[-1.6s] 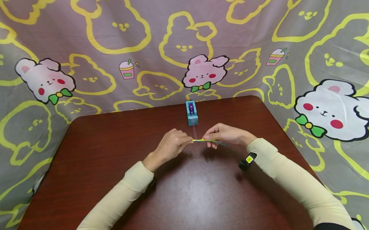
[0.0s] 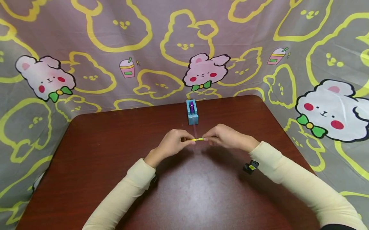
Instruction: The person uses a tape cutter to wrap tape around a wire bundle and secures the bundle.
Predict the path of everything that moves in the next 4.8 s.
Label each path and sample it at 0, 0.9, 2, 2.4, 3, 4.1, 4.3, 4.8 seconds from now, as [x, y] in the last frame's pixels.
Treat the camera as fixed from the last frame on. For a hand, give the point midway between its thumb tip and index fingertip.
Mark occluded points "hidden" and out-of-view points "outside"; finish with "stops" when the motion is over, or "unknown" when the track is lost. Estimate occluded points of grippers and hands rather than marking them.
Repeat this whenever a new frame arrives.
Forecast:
right hand: [204, 142] [207, 136] [204, 136] [204, 140] [206, 139] [208, 136] [207, 136] [205, 137]

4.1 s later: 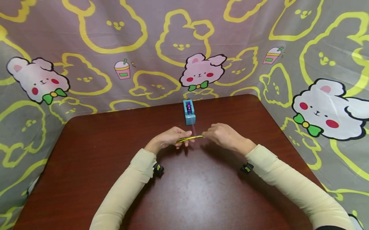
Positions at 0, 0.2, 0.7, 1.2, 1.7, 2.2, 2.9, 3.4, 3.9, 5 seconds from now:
left hand: [192, 138] [192, 139] [190, 137] [190, 135] [190, 136] [191, 134] [189, 132] stops
right hand: [205, 137] [205, 137] [202, 137] [201, 130] [202, 137] [205, 136] [206, 135] [206, 132] [205, 134] [202, 132]

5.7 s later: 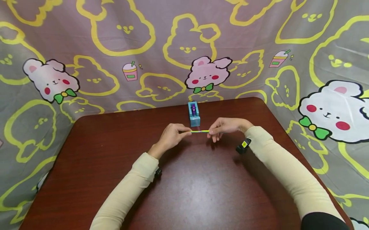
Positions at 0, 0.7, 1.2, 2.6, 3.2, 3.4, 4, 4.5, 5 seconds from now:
left hand: [191, 133] [190, 129] [191, 134] [191, 130] [191, 129] [191, 129] [191, 124] [190, 128] [189, 129]
right hand: [210, 136] [210, 128] [211, 128] [209, 128] [209, 130] [210, 130] [211, 126] [211, 125] [210, 128]

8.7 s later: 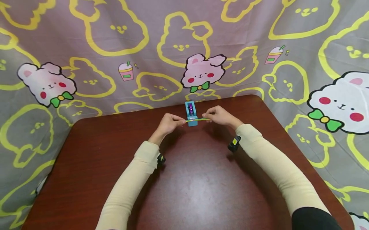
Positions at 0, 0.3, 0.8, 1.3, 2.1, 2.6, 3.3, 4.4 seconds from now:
left hand: [185, 122] [185, 124] [186, 124] [186, 124] [186, 121] [188, 114] stops
right hand: [204, 118] [202, 119] [203, 120] [197, 123] stops

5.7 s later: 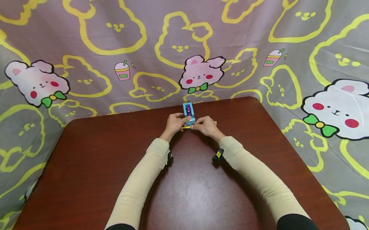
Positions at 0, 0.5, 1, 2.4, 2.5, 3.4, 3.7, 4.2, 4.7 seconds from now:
left hand: [187, 116] [187, 117] [181, 126] [178, 129] [178, 129] [179, 128] [179, 128] [174, 127] [172, 129]
right hand: [192, 127] [192, 129] [195, 126] [189, 130] [189, 130] [191, 133] [193, 134] [201, 129] [206, 125]

